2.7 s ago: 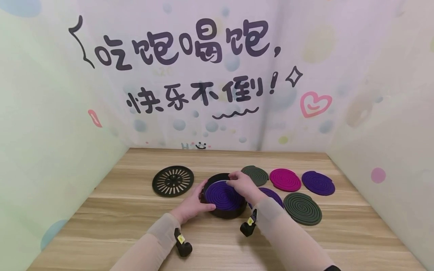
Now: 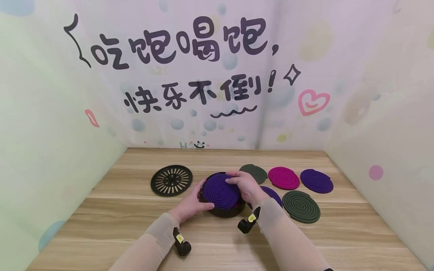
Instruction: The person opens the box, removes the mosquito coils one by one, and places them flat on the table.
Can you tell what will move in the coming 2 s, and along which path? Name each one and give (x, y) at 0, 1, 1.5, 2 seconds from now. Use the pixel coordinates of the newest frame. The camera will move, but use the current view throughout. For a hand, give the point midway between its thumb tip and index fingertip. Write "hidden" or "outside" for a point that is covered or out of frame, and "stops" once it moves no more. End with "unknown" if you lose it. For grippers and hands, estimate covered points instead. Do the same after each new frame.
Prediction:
purple mosquito coil: (221, 191) (223, 188) (235, 181) (251, 180)
right hand: (225, 177) (228, 175) (241, 169) (257, 169)

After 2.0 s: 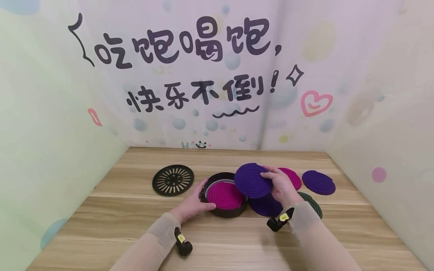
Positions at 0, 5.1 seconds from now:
purple mosquito coil: (253, 181) (340, 213)
right hand: (259, 170) (346, 192)

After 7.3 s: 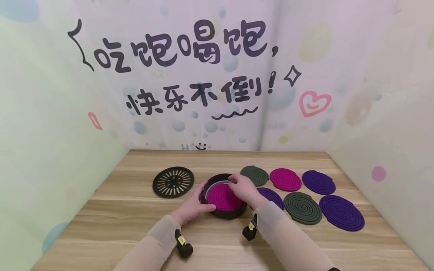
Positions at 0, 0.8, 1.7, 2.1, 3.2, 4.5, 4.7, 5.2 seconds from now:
magenta mosquito coil: (224, 196) (225, 197) (223, 195) (222, 194) (222, 193) (243, 185) (254, 190) (277, 214)
right hand: (228, 181) (229, 179) (229, 176) (228, 177) (225, 178) (248, 174) (258, 178) (279, 200)

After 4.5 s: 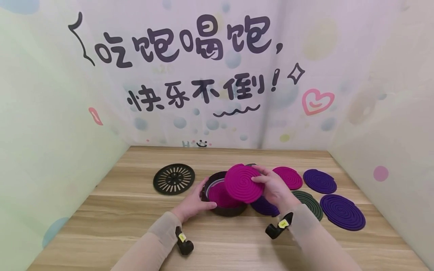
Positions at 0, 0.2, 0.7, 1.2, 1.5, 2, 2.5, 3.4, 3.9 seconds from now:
magenta mosquito coil: (244, 184) (256, 189) (279, 214) (288, 237) (289, 241) (290, 241) (290, 242) (289, 243) (279, 249)
right hand: (249, 172) (259, 177) (280, 199) (285, 219) (285, 222) (286, 220) (287, 220) (287, 218) (269, 194)

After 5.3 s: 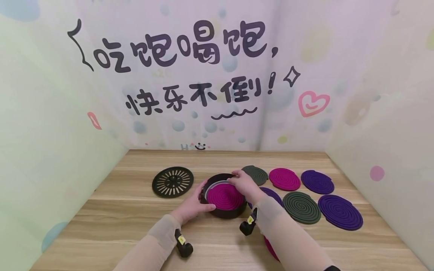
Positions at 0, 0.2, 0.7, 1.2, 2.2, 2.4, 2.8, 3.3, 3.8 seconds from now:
magenta mosquito coil: (224, 196) (224, 197) (224, 197) (223, 194) (223, 193) (223, 193) (223, 192) (223, 191) (234, 185)
right hand: (229, 176) (228, 178) (229, 177) (229, 176) (226, 178) (225, 179) (225, 179) (228, 177) (240, 173)

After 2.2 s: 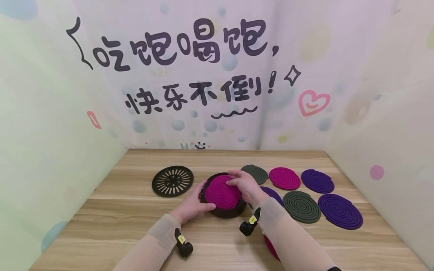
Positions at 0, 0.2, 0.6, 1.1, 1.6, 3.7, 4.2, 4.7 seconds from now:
magenta mosquito coil: (223, 192) (223, 192) (223, 192) (224, 190) (234, 184) hidden (335, 247) (337, 248)
right hand: (226, 177) (225, 178) (225, 179) (228, 177) (241, 172) unknown

